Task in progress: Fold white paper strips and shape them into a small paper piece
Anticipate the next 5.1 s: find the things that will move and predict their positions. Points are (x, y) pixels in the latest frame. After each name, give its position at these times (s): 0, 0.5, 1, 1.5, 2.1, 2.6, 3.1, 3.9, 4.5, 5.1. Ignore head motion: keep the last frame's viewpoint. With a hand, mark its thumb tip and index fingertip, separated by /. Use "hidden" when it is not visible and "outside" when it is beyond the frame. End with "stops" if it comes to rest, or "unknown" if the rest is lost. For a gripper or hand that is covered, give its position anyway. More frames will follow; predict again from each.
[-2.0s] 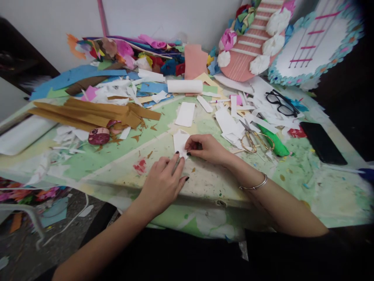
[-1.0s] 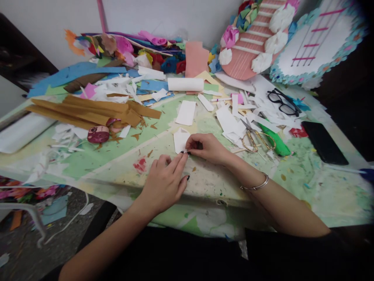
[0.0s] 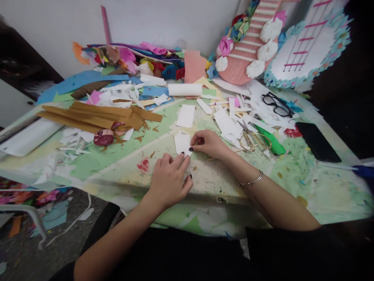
small folded white paper piece: (182, 144) (182, 144) (182, 145) (185, 146) (186, 144) (201, 123) (190, 124) (190, 133) stops
left hand: (189, 175)/(189, 156) (197, 177)/(190, 155) (198, 178)/(191, 155) (197, 178)/(190, 157) (188, 161)/(191, 148) (187, 124)/(182, 123) (176, 125)/(178, 122) (179, 137)/(181, 138) stops
right hand: (191, 148)/(193, 146) (191, 149)/(193, 147) (192, 150)/(194, 146) (198, 138)/(192, 135) (194, 134)/(189, 135) (212, 116)/(206, 116) (206, 125)/(202, 125) (205, 138)/(202, 138) (205, 139)/(201, 138) (205, 135)/(202, 139)

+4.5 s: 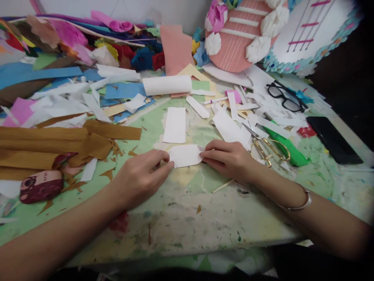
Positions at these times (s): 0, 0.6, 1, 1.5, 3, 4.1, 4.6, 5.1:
left hand: (169, 168)/(172, 167) (170, 165)/(171, 164) (170, 166)/(174, 165) (171, 162)/(174, 162) (171, 159)/(174, 155) (177, 169)/(183, 161) (172, 177)/(183, 160) (171, 175)/(187, 159)
right hand: (207, 160)/(201, 158) (206, 156)/(202, 159) (206, 157)/(202, 159) (206, 158)/(202, 158) (205, 157)/(204, 157) (203, 159)/(199, 160) (206, 169)/(197, 158) (208, 170)/(196, 159)

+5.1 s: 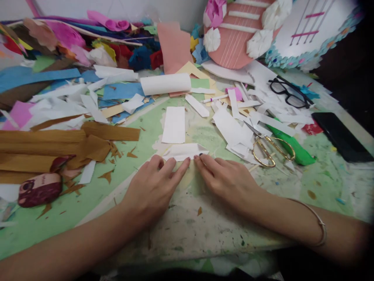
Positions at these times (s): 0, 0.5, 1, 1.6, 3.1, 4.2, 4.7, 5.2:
small folded white paper piece: (185, 151) (185, 152) (185, 152) (187, 152) (181, 157) (183, 140) stops
left hand: (170, 176)/(187, 159) (168, 178)/(183, 160) (167, 177)/(175, 160) (169, 173)/(172, 163) (165, 172)/(154, 164) (169, 160)/(167, 132) (165, 149)/(167, 133) (166, 144)/(170, 144)
right hand: (209, 171)/(196, 159) (206, 172)/(190, 158) (212, 167)/(202, 159) (214, 159)/(206, 161) (174, 155)/(164, 149) (203, 146)/(200, 129) (206, 149)/(200, 141) (198, 150)/(197, 142)

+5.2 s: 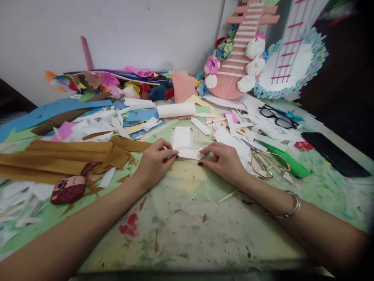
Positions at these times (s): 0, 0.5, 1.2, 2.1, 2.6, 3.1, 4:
small folded white paper piece: (189, 154) (190, 152) (190, 165) stops
left hand: (175, 154)/(179, 155) (177, 156)/(178, 157) (176, 169)/(181, 170) (177, 168)/(179, 169) (177, 168)/(177, 169) (177, 167)/(175, 169) (177, 167)/(175, 166)
right hand: (202, 162)/(201, 154) (203, 161)/(200, 154) (207, 167)/(202, 169) (207, 169)/(205, 171) (207, 171)/(205, 171) (206, 169)/(207, 169) (207, 169)/(206, 166)

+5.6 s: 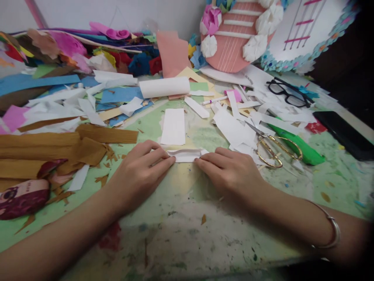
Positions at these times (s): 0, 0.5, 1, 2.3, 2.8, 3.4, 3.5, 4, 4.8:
left hand: (171, 167)/(176, 162) (172, 164)/(174, 165) (171, 166)/(176, 164) (172, 160)/(178, 160) (172, 159)/(175, 161) (172, 151)/(171, 149) (172, 151)/(174, 150) (173, 156)/(171, 154) (171, 159)/(170, 158)
right hand: (206, 166)/(201, 166) (205, 162)/(203, 164) (203, 164)/(200, 164) (207, 158)/(202, 160) (206, 159)/(199, 159) (206, 152)/(206, 153) (206, 151)/(206, 152) (206, 154)/(201, 154) (208, 159)/(202, 158)

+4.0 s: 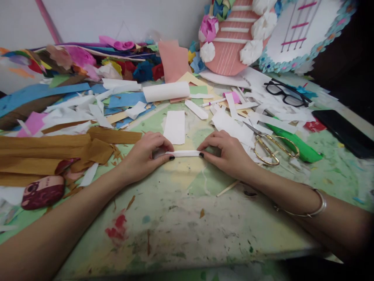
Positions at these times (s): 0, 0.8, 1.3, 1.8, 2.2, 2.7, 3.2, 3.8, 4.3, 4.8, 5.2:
right hand: (205, 153)/(200, 153) (207, 157)/(201, 157) (205, 155)/(202, 155) (206, 156)/(204, 154) (209, 155)/(201, 155) (207, 154)/(200, 155) (207, 154)/(200, 157) (207, 155)/(200, 156) (200, 156)/(190, 158) (198, 160)/(193, 160) (198, 168)/(193, 164)

